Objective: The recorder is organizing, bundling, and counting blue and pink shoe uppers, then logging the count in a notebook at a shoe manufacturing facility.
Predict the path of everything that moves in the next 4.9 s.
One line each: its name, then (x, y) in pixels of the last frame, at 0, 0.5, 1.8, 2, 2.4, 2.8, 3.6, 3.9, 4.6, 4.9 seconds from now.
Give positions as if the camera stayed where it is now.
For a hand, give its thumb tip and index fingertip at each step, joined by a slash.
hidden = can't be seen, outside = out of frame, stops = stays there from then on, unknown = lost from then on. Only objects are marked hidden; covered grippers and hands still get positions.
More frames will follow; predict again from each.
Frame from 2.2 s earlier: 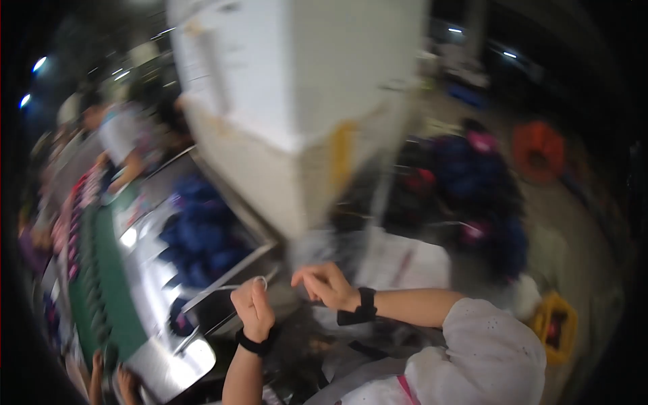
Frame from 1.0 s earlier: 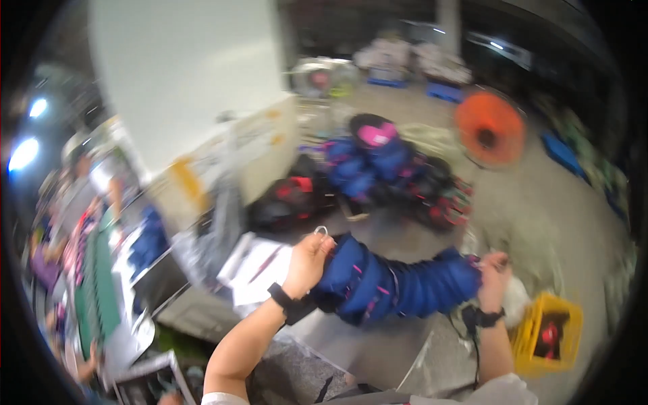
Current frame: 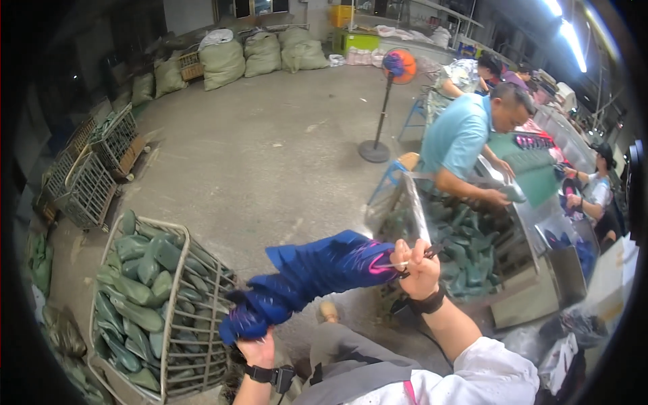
bundle of blue and pink shoe uppers: (309, 271) (266, 141) (326, 84) (340, 78) (369, 69) (386, 72) (486, 66) (489, 103) (480, 91) (479, 92)
white tie string: (393, 265) (335, 138) hidden hidden hidden hidden (476, 60) (484, 92) (486, 78) (479, 77)
black thread snips: (430, 252) (344, 147) hidden hidden (381, 85) (398, 77) (471, 63) (472, 70) (475, 80) (481, 86)
left hand: (235, 323)/(242, 310) (231, 186)/(234, 178) (293, 90)/(294, 92) (327, 77)/(326, 79) (361, 63)/(361, 63) (374, 66)/(374, 67) (480, 63)/(478, 63) (484, 92)/(484, 95) (481, 80)/(480, 82) (476, 69)/(475, 71)
right hand: (414, 265)/(420, 263) (352, 135)/(356, 138) (329, 82)/(330, 85) (345, 81)/(347, 83) (378, 83)/(378, 84) (395, 76)/(395, 77) (471, 64)/(470, 65) (469, 94)/(470, 96) (473, 78)/(477, 82) (478, 86)/(481, 87)

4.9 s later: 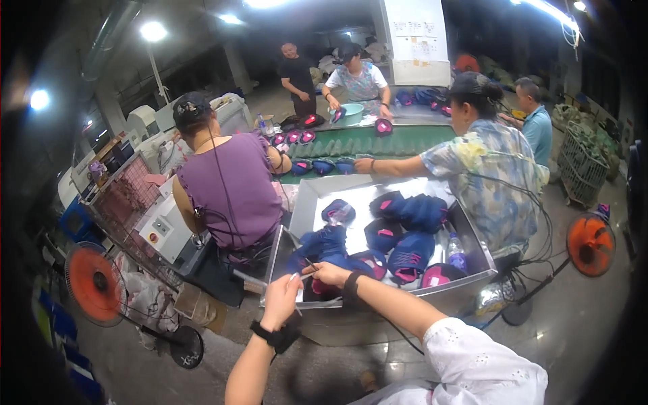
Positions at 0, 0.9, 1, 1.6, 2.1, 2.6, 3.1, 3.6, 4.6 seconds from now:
white tie string: (283, 280) (405, 327) (463, 312) (579, 363) hidden (618, 274) (616, 218) (596, 178) (550, 125)
black thread snips: (311, 265) (443, 352) (520, 338) hidden hidden (626, 264) (620, 219) (600, 179) (551, 123)
left hand: (299, 279)/(300, 289) (407, 322)/(409, 329) (448, 309)/(447, 315) (578, 358)/(575, 363) (604, 316)/(601, 321) (616, 275)/(613, 281) (615, 222)/(616, 227) (594, 184)/(594, 188) (550, 124)/(550, 126)
right hand: (317, 277)/(303, 270) (449, 355)/(440, 364) (512, 345)/(510, 351) (589, 352)/(587, 357) unknown

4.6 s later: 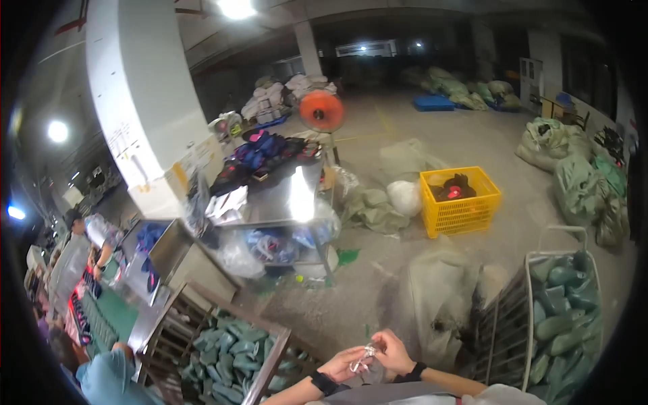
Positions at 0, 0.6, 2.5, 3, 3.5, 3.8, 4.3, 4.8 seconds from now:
white tie string: (364, 356) (344, 232) (343, 172) hidden hidden hidden hidden hidden
black thread snips: (376, 346) (350, 224) hidden (386, 172) (295, 198) (270, 199) (248, 189) (248, 189)
left hand: (363, 352)/(374, 351) (345, 236)/(345, 230) (346, 172)/(339, 176) (391, 177)/(395, 182) (300, 197)/(300, 197) (277, 196)/(274, 198) (261, 202)/(247, 198) (245, 211)/(242, 208)
right hand: (375, 352)/(376, 348) (347, 233)/(349, 233) (393, 169)/(395, 173) (392, 177)/(393, 184) (407, 206)/(406, 209) (387, 201)/(386, 204) (326, 178)/(326, 180) (266, 184)/(265, 186)

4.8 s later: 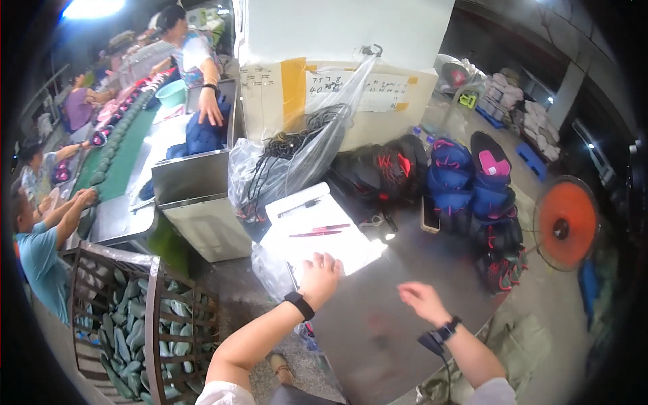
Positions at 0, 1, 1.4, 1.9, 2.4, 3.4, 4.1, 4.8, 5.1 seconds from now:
red pen: (331, 227) (328, 228) (373, 204) (344, 219) (344, 220) (329, 243) (317, 208) (311, 208) (311, 208)
dark red pen: (314, 234) (314, 234) (314, 234) (314, 234) (314, 234) hidden (309, 209) stops
black and clear pen: (300, 208) (317, 219) (305, 236) (287, 257) (286, 257) (315, 213) (310, 209) hidden hidden
left hand: (330, 279)/(335, 263) (314, 239)/(312, 221) (318, 257)/(315, 253) (319, 261)/(316, 256) (319, 260)/(316, 256) (299, 220)/(297, 220) (306, 214)/(300, 206) (294, 223)/(292, 219) (297, 221)/(293, 221)
right hand: (406, 293)/(400, 290) (347, 248)/(347, 246) (358, 223)/(358, 219) (327, 229)/(329, 229) (328, 229)/(330, 227) (346, 235)/(346, 230) (325, 225)/(324, 216) (304, 252)/(308, 222) (302, 248)/(310, 224)

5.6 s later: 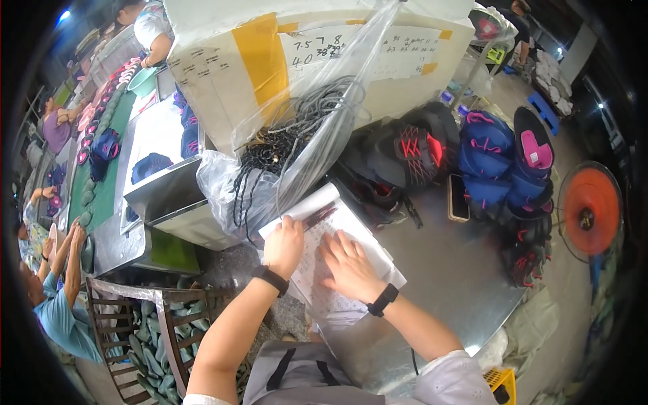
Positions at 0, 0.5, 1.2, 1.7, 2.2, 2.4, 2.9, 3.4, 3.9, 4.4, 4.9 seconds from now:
left hand: (299, 233)/(295, 231) (307, 240)/(300, 235) (307, 236)/(300, 233) outside unknown
right hand: (326, 280)/(324, 247) (316, 275)/(321, 245) (362, 344)/(362, 341) outside/(367, 395) outside outside outside outside outside outside outside

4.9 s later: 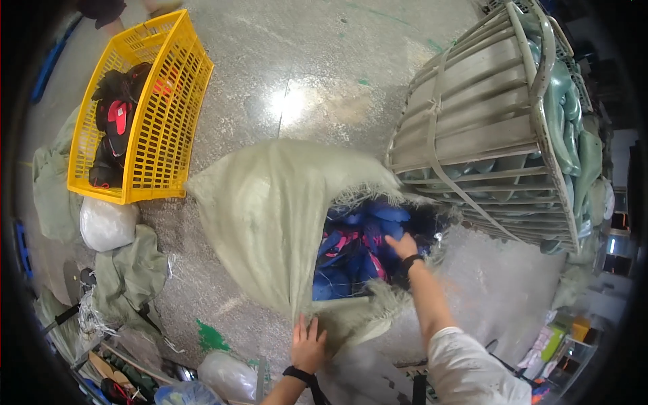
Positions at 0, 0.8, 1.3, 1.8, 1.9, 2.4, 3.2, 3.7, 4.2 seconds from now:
green woven sack: (294, 233) (258, 239) hidden hidden hidden hidden hidden hidden hidden
left hand: (330, 351)/(326, 333) (303, 362)/(285, 336) unknown
right hand: (387, 237)/(399, 236) outside unknown

